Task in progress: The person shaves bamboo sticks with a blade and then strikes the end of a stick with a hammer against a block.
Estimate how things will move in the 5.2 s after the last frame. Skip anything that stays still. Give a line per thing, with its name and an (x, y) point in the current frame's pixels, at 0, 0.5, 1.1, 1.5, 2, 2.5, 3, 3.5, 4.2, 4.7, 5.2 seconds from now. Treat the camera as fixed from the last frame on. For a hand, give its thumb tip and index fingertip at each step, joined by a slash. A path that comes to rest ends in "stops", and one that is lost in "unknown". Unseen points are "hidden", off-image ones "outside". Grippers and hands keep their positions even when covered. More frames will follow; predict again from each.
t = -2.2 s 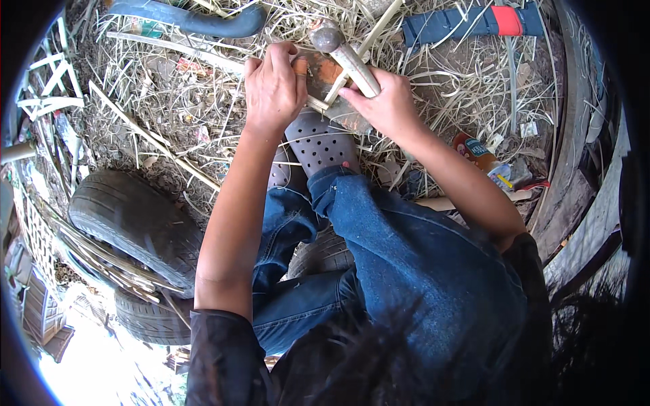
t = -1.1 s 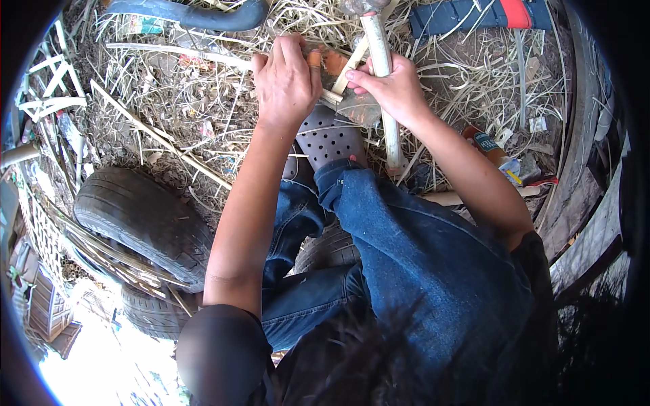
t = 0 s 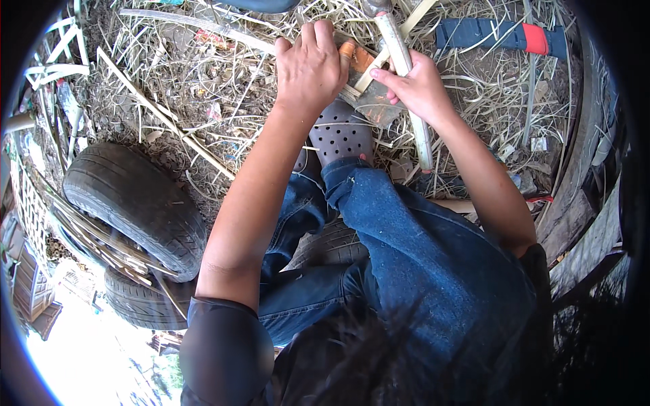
ball-peen hammer: (397, 53) (397, 52) (397, 53) (396, 54) (420, 100) (395, 129) (394, 150) (409, 174) (393, 138) (391, 128) (395, 126)
flat bamboo stick: (246, 41) (248, 41) (248, 41) (247, 41) (248, 38) (256, 42) (256, 43) (258, 41) (261, 45) (263, 41) (256, 38)
flat bamboo stick: (412, 21) (410, 23) (410, 23) (409, 22) (400, 35) stops
right hand: (371, 73)/(384, 70) (372, 73)/(382, 69) (372, 73)/(380, 66) (372, 72)/(381, 68) (417, 129)/(419, 136) (401, 162)/(414, 153) (397, 168)/(413, 150) (404, 185)/(417, 161) (397, 165)/(413, 150) (395, 159)/(413, 146) (397, 159)/(413, 144)

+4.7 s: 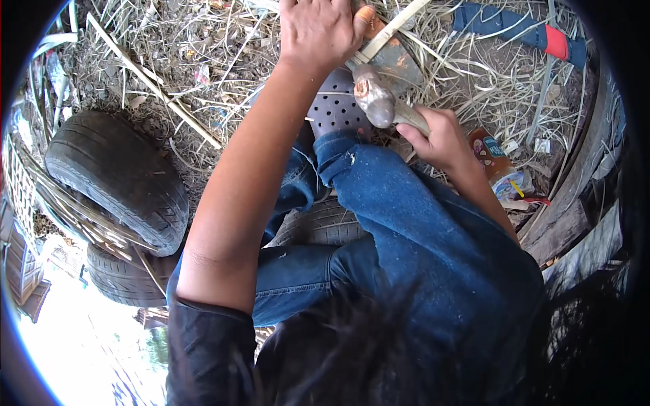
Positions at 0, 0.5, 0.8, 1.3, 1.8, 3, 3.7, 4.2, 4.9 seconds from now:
ball-peen hammer: (394, 109) (399, 107) (398, 141) (418, 133) (404, 103) (448, 116) hidden hidden outside
flat bamboo stick: (264, 4) (257, 1) (253, 6) outside (255, 1) outside (47, 349) (75, 388) (87, 361)
flat bamboo stick: (404, 16) (404, 16) (404, 16) (404, 16) (404, 16) outside (503, 11) hidden (355, 294)
right hand: (396, 142)/(416, 131) (399, 142)/(417, 129) (396, 153)/(415, 131) (411, 154)/(421, 138) (403, 128)/(416, 120) (431, 141)/(436, 141) (553, 325)/(557, 328) unknown

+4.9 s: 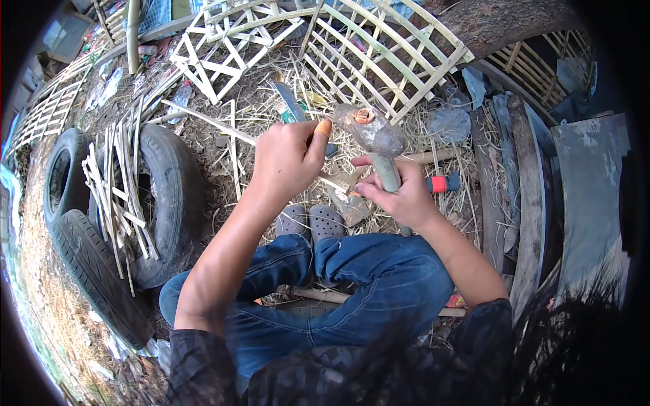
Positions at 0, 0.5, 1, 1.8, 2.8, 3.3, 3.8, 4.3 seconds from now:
ball-peen hammer: (382, 160) (353, 174) (361, 175) (353, 188) (418, 156) (399, 152) (338, 212) (397, 204)
flat bamboo stick: (250, 140) (212, 146) (213, 146) (232, 164) (250, 169) stops
flat bamboo stick: (357, 176) (327, 192) (329, 194) (335, 240) (339, 231) (332, 227) (342, 214) (233, 176)
left hand: (325, 125)/(315, 147) (290, 153)/(276, 169) (298, 158)/(283, 174) (324, 171)/(307, 183) (316, 237)/(303, 226) (316, 243)/(324, 266) (288, 211)/(336, 252) (220, 215)/(276, 213)
right hand: (360, 189)/(357, 165) (346, 205)/(339, 182) (348, 212)/(346, 188) (342, 223)/(344, 204) (389, 172)/(392, 180) (380, 179)/(381, 177) (351, 228)/(346, 214) (381, 238)/(378, 213)

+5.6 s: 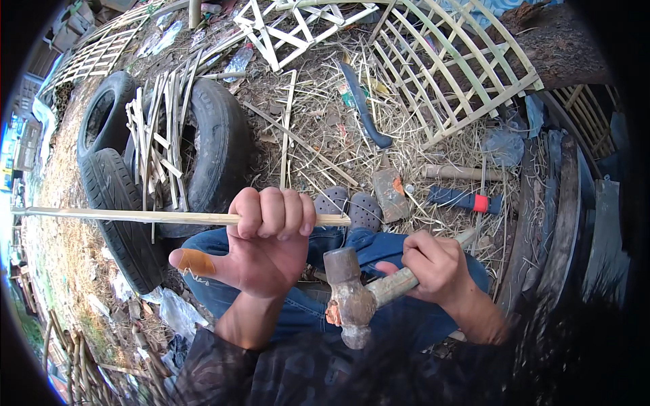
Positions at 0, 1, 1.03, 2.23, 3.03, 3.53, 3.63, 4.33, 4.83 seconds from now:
ball-peen hammer: (386, 288) (402, 267) (401, 284) (403, 291) (413, 217) (426, 195) (425, 196) (419, 193) (429, 194)
flat bamboo stick: (183, 218) (207, 220) (206, 194) (246, 170) (293, 134) (270, 158) (272, 154) (264, 154) (272, 101)
left hand: (160, 267)/(247, 240) (182, 268)/(268, 220) (180, 253)/(266, 208) (189, 238)/(284, 200) (265, 164)/(328, 197) (254, 170)/(324, 205) (252, 188)/(332, 210) (262, 184)/(333, 203) (259, 133)/(299, 172)
right hand: (384, 266)/(413, 260) (401, 252)/(424, 255) (402, 255)/(425, 257) (403, 250)/(426, 254) (400, 244)/(407, 235) (404, 223)/(407, 226) (402, 225)/(406, 226) (396, 230)/(404, 217) (402, 226)/(409, 203)

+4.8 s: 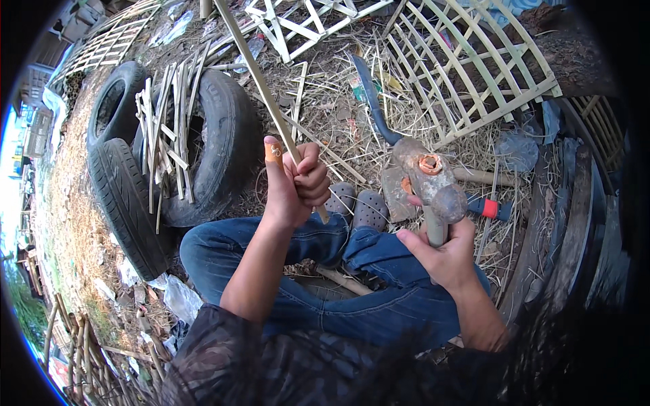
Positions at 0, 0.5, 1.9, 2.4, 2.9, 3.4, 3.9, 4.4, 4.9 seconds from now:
ball-peen hammer: (433, 203) (447, 190) (396, 213) (433, 204) (455, 201) (451, 199) (403, 212) (235, 235) (232, 210)
flat bamboo stick: (268, 99) (204, 94) (260, 122) (307, 162) (323, 174) (304, 204) (209, 272) (217, 286) (220, 286)
left hand: (255, 132)/(297, 172) (209, 129)/(212, 151) (254, 146)/(304, 174) (276, 173)/(341, 190) (349, 265)/(330, 219) (295, 242)/(267, 218) (223, 273)/(208, 296) (234, 283)/(227, 305) (232, 281)/(238, 296)
right hand: (401, 235)/(411, 211) (415, 217)/(421, 196) (374, 256)/(393, 241) (406, 242)/(413, 228) (425, 219)/(435, 213) (422, 214)/(437, 216) (389, 233)/(398, 240) (235, 254)/(250, 243) (228, 217)/(250, 234)

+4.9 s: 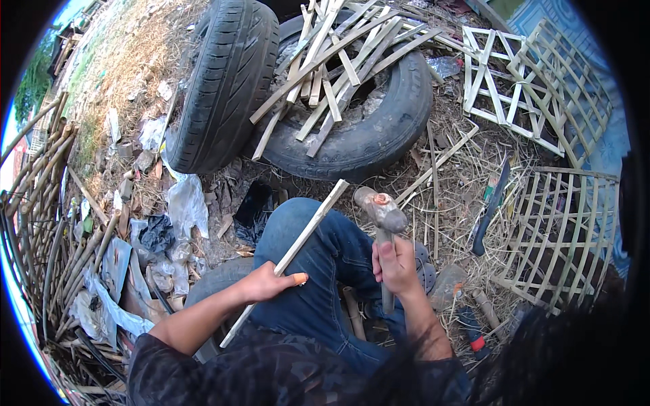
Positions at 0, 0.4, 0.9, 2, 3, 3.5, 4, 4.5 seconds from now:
ball-peen hammer: (384, 228) (386, 228) (420, 222) (460, 325) (441, 312) (445, 317) (458, 322) (459, 320)
flat bamboo stick: (283, 263) (285, 263) (287, 259) (431, 254) (424, 247) stops
left hand: (309, 275)/(291, 282) (313, 275)/(292, 280) (314, 275)/(287, 285) (440, 287)/(426, 259) (431, 272)/(418, 254) (428, 272)/(416, 252) stops
right hand: (383, 239)/(375, 259) (387, 238)/(377, 258) (422, 233)/(404, 250) (456, 320)/(450, 323) (438, 312)/(436, 311) (444, 316)/(442, 316) (453, 320)/(451, 316) (453, 320)/(448, 320)

